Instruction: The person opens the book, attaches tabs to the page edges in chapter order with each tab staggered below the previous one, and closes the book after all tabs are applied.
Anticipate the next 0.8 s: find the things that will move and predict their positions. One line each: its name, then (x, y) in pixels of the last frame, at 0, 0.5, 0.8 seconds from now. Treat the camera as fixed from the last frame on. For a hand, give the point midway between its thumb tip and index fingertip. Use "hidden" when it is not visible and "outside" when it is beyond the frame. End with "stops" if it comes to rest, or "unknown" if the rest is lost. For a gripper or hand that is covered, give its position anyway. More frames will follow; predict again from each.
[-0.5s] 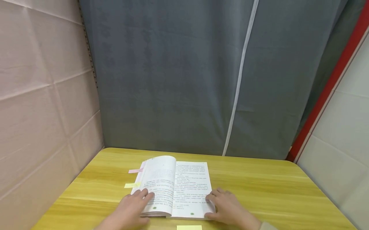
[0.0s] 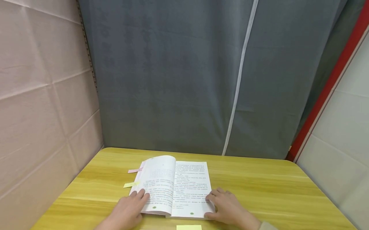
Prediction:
left hand: (140, 208) (151, 197) (161, 191)

